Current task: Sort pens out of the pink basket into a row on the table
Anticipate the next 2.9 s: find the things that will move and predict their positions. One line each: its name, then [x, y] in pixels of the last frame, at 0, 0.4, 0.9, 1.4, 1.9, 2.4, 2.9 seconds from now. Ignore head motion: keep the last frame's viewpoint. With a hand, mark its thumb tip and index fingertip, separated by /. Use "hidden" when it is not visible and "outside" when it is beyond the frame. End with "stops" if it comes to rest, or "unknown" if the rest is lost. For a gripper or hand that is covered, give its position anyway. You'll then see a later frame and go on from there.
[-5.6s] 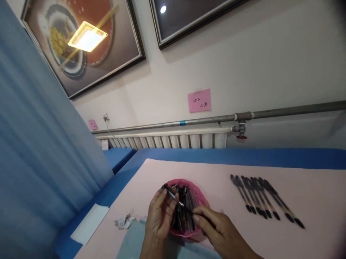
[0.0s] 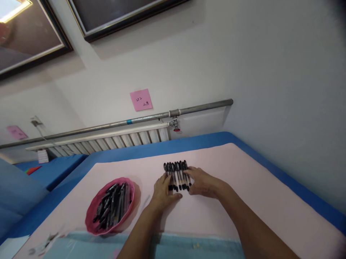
left hand: [178, 195]/[171, 174] [179, 192]/[178, 177] [178, 191]/[177, 177] [173, 191]/[170, 174] [175, 189]/[174, 179] [176, 190]/[174, 178] [174, 189]/[171, 175]
right hand: [191, 191]/[182, 172] [188, 191]/[182, 174] [189, 189]/[182, 172] [191, 187]/[183, 171] [189, 188]/[182, 172] [185, 188]/[182, 172] [186, 185]/[182, 170]

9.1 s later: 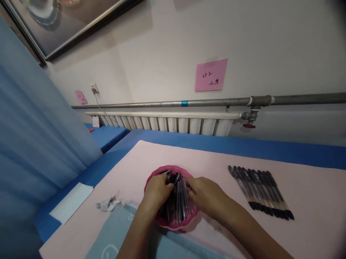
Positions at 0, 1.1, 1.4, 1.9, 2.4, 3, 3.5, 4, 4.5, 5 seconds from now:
uncapped black gel pen: hidden [172, 177] [162, 168] [160, 166] [161, 167] [161, 168] [163, 169] [184, 170] [186, 169] [182, 171]
left hand: [172, 185]/[171, 185] [173, 175]/[175, 172] [158, 163]/[154, 160] [154, 161]/[148, 158] [153, 160]/[148, 159] [153, 161]/[148, 159] [157, 162]/[152, 160] [147, 163]/[147, 163] [162, 175]/[164, 175] [156, 198]/[158, 197]
right hand: [192, 190]/[186, 191] [189, 179]/[182, 177] [184, 179]/[179, 179] [184, 181]/[180, 183] [184, 180]/[179, 182] [186, 181]/[178, 179] [184, 182]/[177, 180] [186, 173]/[182, 175] [187, 172]/[185, 173] [184, 174]/[182, 175]

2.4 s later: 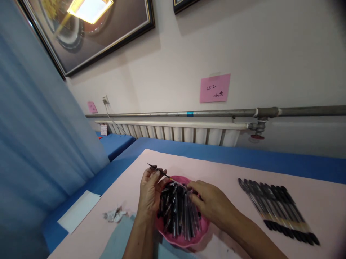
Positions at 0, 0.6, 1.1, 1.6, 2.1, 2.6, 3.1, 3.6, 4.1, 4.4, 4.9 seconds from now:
uncapped black gel pen: [168, 177] [168, 178] [171, 179] [191, 181] [194, 180] [190, 182] [191, 181] [199, 174] stops
left hand: [161, 170]/[155, 168] [161, 170]/[156, 168] [165, 171]/[160, 169] [154, 172]/[154, 172] [169, 186]/[172, 186] [163, 210]/[165, 210] [168, 216]/[169, 214] [185, 196]/[183, 192] [191, 194]/[189, 191] [189, 192]/[187, 191] [190, 191]/[187, 190]
right hand: [192, 192]/[187, 194] [194, 193]/[186, 191] [192, 194]/[185, 192] [194, 185]/[190, 186] [195, 183]/[193, 184] [192, 186]/[190, 187] [193, 185]/[189, 186] [198, 173]/[200, 173] [199, 174]/[199, 174] [196, 174]/[199, 174] [196, 175]/[197, 173]

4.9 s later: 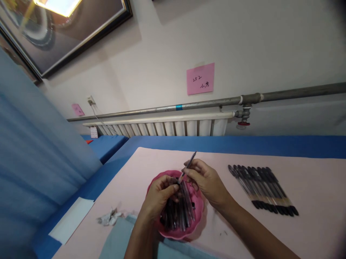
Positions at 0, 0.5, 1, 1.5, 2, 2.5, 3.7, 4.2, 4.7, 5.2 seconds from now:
uncapped black gel pen: [187, 167] [187, 168] [185, 167] [183, 166] [183, 168] [186, 168] [191, 163] [191, 163] [172, 180] [167, 185]
left hand: [180, 185]/[178, 183] [180, 184]/[178, 182] [180, 185]/[179, 183] [179, 184]/[179, 183] [180, 186]/[180, 185] [179, 186]/[179, 185] [172, 184]/[180, 179] [171, 189]/[179, 180] [162, 173]/[160, 169] [155, 171]/[153, 169]
right hand: [185, 168]/[186, 166] [184, 170]/[184, 166] [183, 171]/[182, 167] [183, 174]/[179, 169] [181, 174]/[182, 173] [183, 173]/[185, 173] [186, 167]/[189, 168] [188, 167]/[189, 167] [176, 190]/[173, 190] [177, 195]/[172, 197]

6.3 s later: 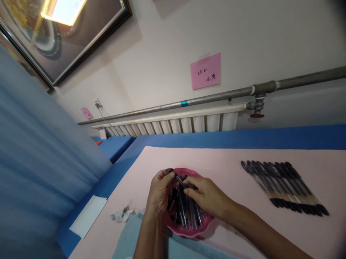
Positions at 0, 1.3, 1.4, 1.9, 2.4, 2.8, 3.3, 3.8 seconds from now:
uncapped black gel pen: [182, 182] [195, 169] [195, 169] [193, 169] [194, 168] [186, 171] [184, 173] [182, 175]
left hand: [176, 172]/[172, 172] [205, 202]/[209, 202] [203, 202]/[207, 202] [204, 202]/[210, 202] [201, 192]/[206, 193] [175, 170]/[173, 171] [166, 169]/[163, 168] [168, 170]/[166, 168]
right hand: [187, 189]/[182, 191] [196, 173]/[194, 173] [196, 173]/[194, 173] [196, 174]/[194, 174] [195, 174]/[193, 173] [191, 176]/[185, 174] [192, 176]/[182, 173] [192, 177]/[185, 178]

